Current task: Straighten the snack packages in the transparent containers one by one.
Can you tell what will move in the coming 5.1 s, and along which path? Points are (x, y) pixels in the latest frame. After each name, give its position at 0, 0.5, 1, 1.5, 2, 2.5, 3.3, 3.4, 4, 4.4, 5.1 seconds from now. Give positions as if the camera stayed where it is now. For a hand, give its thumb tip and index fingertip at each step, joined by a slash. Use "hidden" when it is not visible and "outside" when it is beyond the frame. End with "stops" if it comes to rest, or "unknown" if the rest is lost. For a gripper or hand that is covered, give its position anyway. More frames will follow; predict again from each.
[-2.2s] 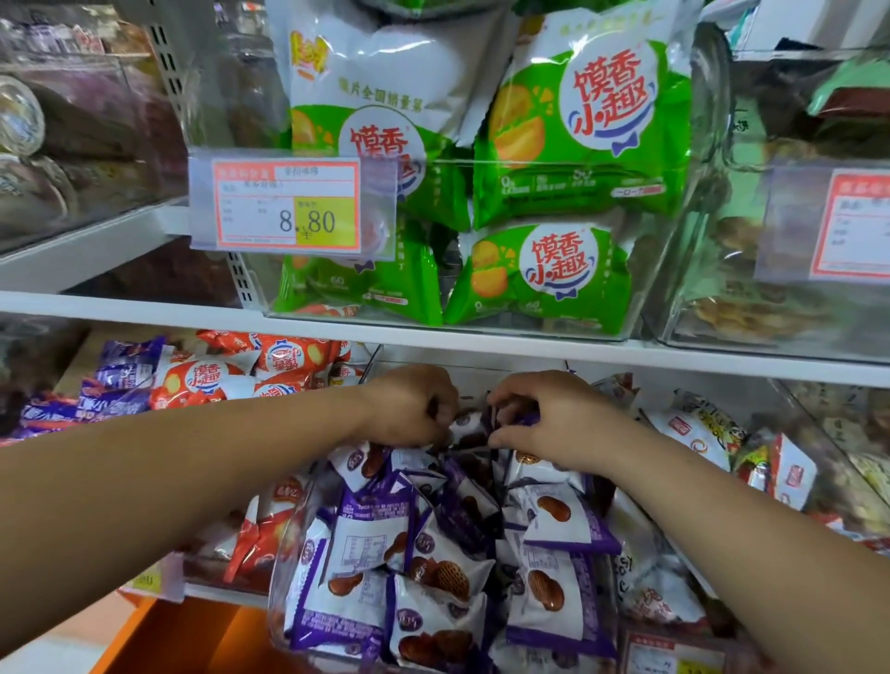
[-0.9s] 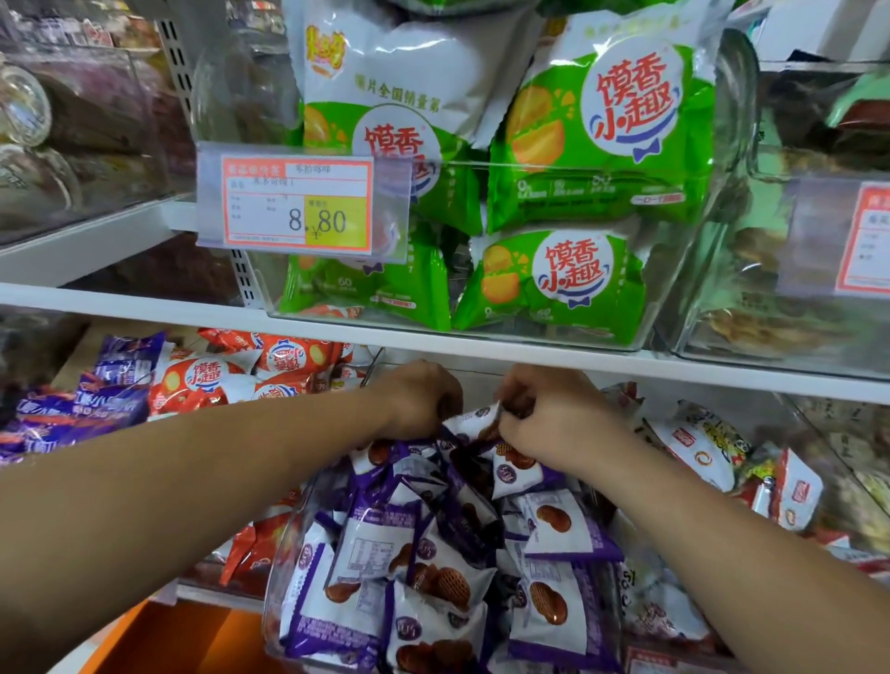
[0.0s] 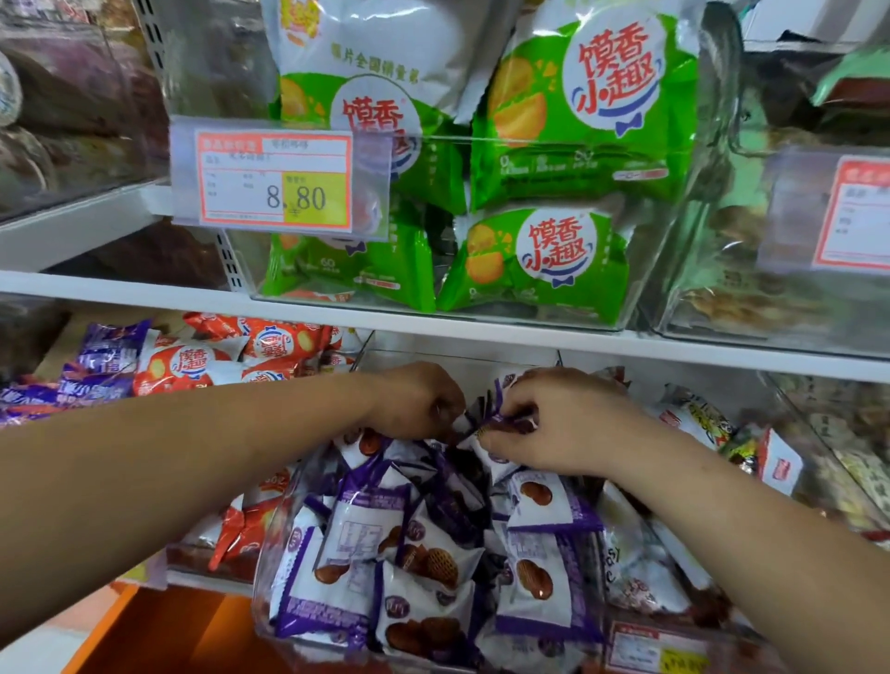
purple and white cookie packet: (498, 421) (482, 426) (541, 387) stops
purple and white cookie packet: hidden hidden hidden hidden (448, 435) (431, 409) (450, 391) (450, 391) hidden hidden hidden
purple and white cookie packet: hidden hidden hidden hidden hidden hidden (399, 399) (402, 395) (418, 394) (458, 412) (452, 381)
left hand: (445, 421)/(431, 424) (428, 383)/(446, 380) (402, 409)/(409, 403) (409, 447)/(415, 461) (416, 488)/(410, 470) (410, 403)/(416, 408) (398, 389)/(410, 356) (407, 392)/(416, 358) (407, 363)/(414, 353) (436, 399)/(427, 381) (425, 383)/(427, 384)
right hand: (477, 439)/(505, 427) (469, 431)/(488, 419) (459, 445)/(451, 427) (463, 456)/(449, 455) (479, 418)/(465, 425) (445, 439)/(454, 404) (456, 377)/(463, 369) (461, 379)/(464, 373) (447, 404)/(456, 376) (477, 392)/(461, 379) (466, 387)/(475, 380)

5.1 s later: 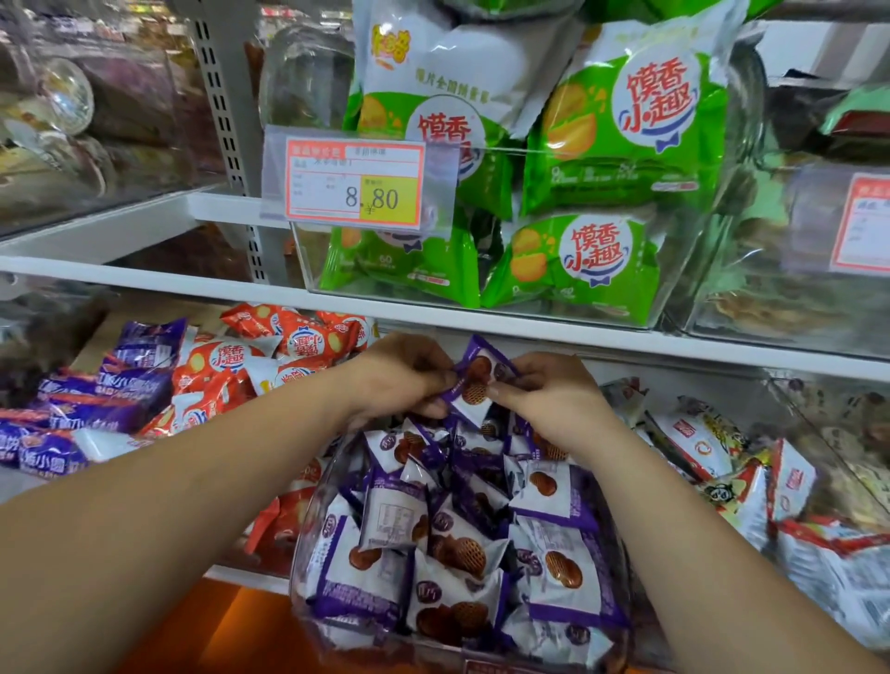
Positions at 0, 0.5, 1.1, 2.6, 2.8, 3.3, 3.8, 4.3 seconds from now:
purple and white cookie packet: (476, 384) (465, 416) (474, 416) hidden hidden hidden hidden hidden
purple and white cookie packet: (399, 449) (404, 443) (410, 420) hidden hidden hidden hidden hidden
purple and white cookie packet: hidden hidden (481, 496) (481, 496) (481, 496) (481, 496) (478, 485) (475, 458)
left hand: (449, 385)/(451, 386) (402, 445)/(385, 433) (400, 409)/(408, 385) (467, 430)/(470, 410) (445, 420)/(436, 422) (466, 485)/(478, 473) (452, 471)/(465, 478) (436, 433)/(447, 440)
right hand: (488, 390)/(497, 383) (477, 405)/(463, 389) (480, 395)/(480, 385) (491, 419)/(494, 418) (490, 420)/(489, 423) (485, 440)/(490, 440) (480, 479)/(476, 474) (476, 452)/(484, 446)

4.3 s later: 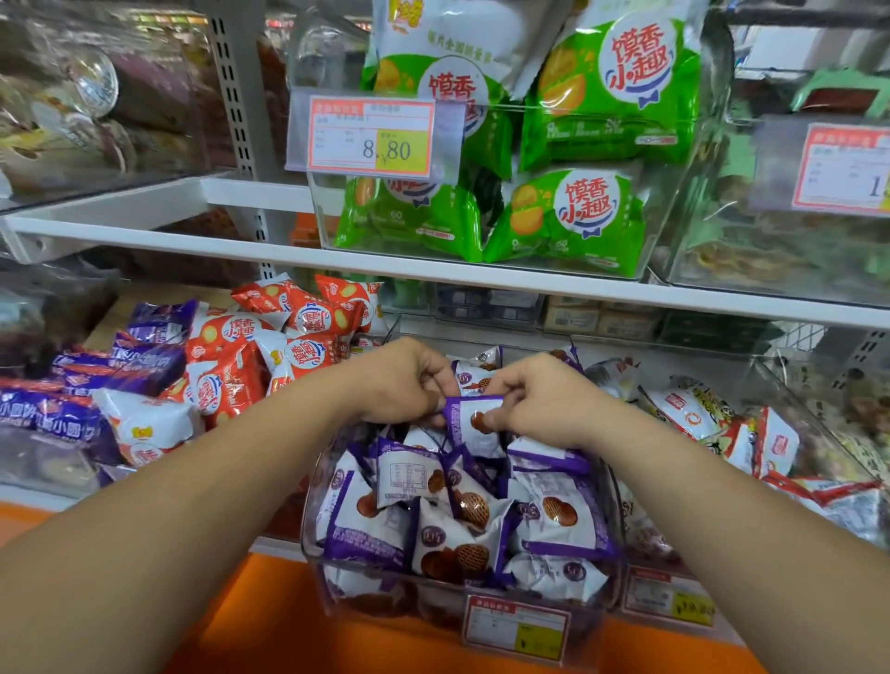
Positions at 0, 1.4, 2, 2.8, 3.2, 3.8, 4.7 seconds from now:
purple and white cookie packet: (476, 424) (470, 394) (475, 402) (467, 429) (466, 430) (477, 440) (477, 440)
purple and white cookie packet: (412, 477) (412, 477) (412, 477) (415, 404) (415, 392) (457, 381) (443, 401)
left hand: (438, 401)/(450, 407) (466, 391)/(478, 359) (453, 427)/(441, 421) (421, 394)/(418, 384) (415, 375)/(413, 365) (436, 376)/(438, 372) (434, 403)/(447, 385)
right hand: (477, 418)/(485, 413) (482, 398)/(477, 376) (475, 428)/(469, 398) (475, 426)/(478, 430) (481, 442)/(478, 445) (487, 394)/(486, 377) (477, 401)/(471, 385)

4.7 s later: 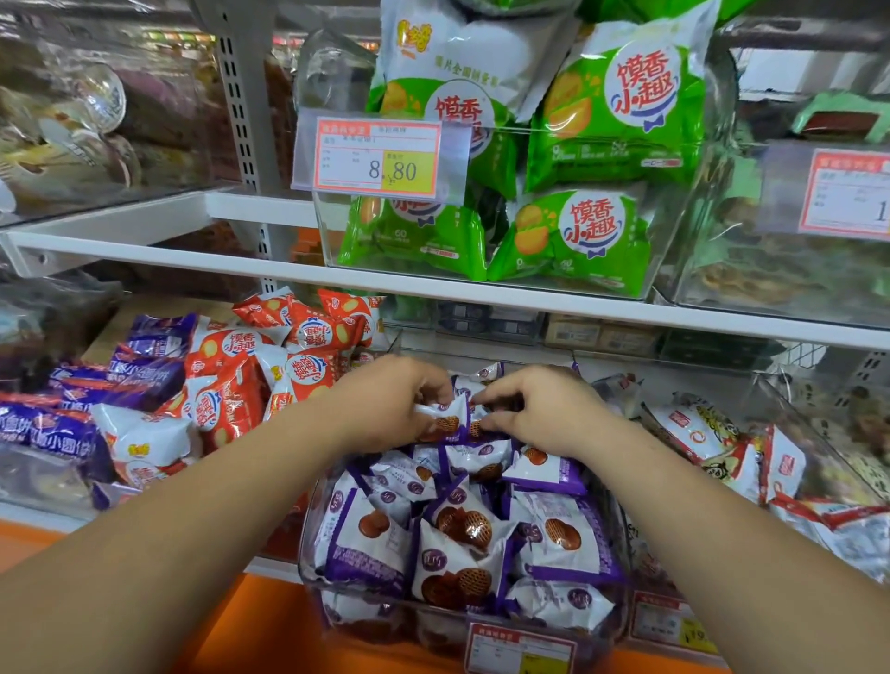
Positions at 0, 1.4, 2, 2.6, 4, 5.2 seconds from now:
purple and white cookie packet: (466, 518) (443, 460) (441, 457) (466, 475) (467, 484) hidden
purple and white cookie packet: (369, 536) (369, 536) (369, 536) (369, 536) (369, 536) (378, 492)
left hand: (435, 420)/(449, 401) (440, 447)/(421, 443) (430, 449)/(410, 443) (457, 469)/(441, 461) (415, 430)/(425, 413) (381, 510)/(395, 469)
right hand: (479, 418)/(473, 401) (486, 454)/(487, 453) (497, 446)/(497, 453) (498, 437)/(504, 448) (448, 483)/(439, 427) (439, 481)/(462, 485)

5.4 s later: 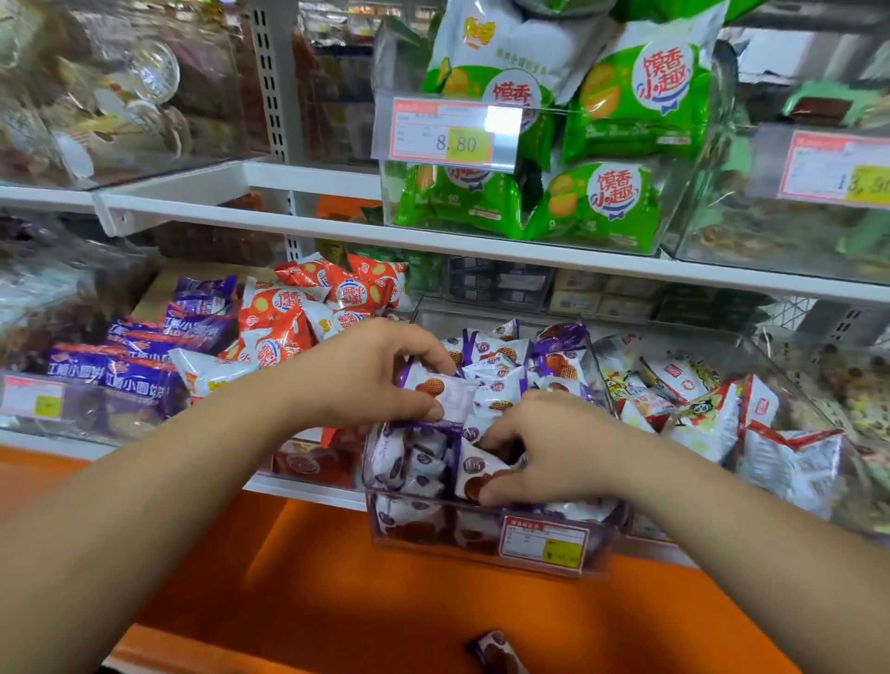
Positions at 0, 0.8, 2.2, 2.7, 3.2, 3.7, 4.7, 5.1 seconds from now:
purple and white cookie packet: (439, 396) (458, 427) (483, 441) (478, 415) hidden hidden hidden hidden
purple and white cookie packet: hidden hidden (395, 461) (395, 461) (393, 447) (427, 407) (421, 402) (416, 465)
left hand: (444, 404)/(453, 369) (450, 437)/(454, 407) (460, 434)/(474, 403) (434, 422)/(445, 405) (407, 455)/(428, 421) (414, 357)/(377, 392) (420, 413)/(431, 395) (411, 473)/(418, 450)
right hand: (475, 493)/(502, 470) (498, 467)/(487, 418) (499, 435)/(512, 415) (464, 477)/(470, 443) (467, 473)/(471, 468) (441, 433)/(442, 382) (444, 421)/(454, 413) (456, 453)/(458, 413)

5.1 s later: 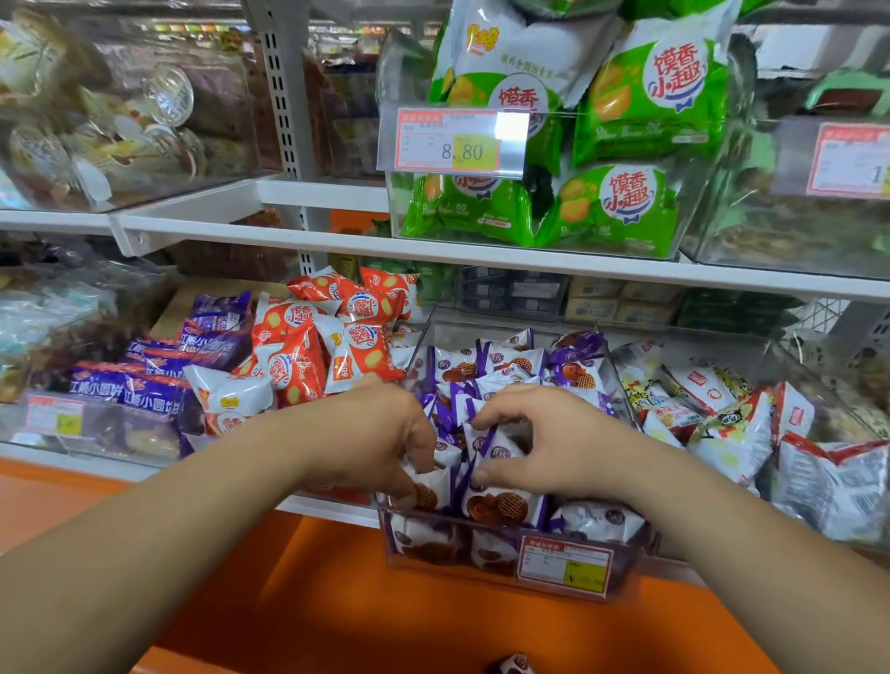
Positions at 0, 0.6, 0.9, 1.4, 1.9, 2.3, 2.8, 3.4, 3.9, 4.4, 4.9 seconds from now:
purple and white cookie packet: (577, 347) (577, 347) (577, 347) (577, 347) (577, 347) (577, 347) (564, 357) (534, 384) (498, 391) (496, 399) (483, 379)
purple and white cookie packet: hidden (569, 417) (582, 407) (557, 384) (495, 388) (488, 390) (494, 369) (453, 358) (477, 358) hidden hidden
purple and white cookie packet: hidden (598, 473) (598, 473) (598, 473) (598, 473) (598, 473) (598, 473) (598, 473) (598, 473) (598, 461) (581, 404)
left hand: (423, 490)/(431, 466) (431, 386)/(453, 388) (488, 405)/(500, 401) (543, 357)/(540, 365) (446, 367)/(462, 363) (479, 403)/(494, 379) (495, 364)/(490, 357) (445, 357)/(455, 350) (484, 366)/(495, 348) (503, 410)/(498, 389) (490, 396)/(489, 367)
right hand: (469, 469)/(472, 427) (550, 366)/(536, 356) (587, 384)/(576, 380) (545, 408)/(561, 325) (495, 395)/(496, 380) (488, 404)/(481, 396) (550, 365)/(561, 337) (539, 374)/(533, 359) (504, 394)/(508, 355) (585, 458)/(582, 429) (603, 380)/(624, 422)

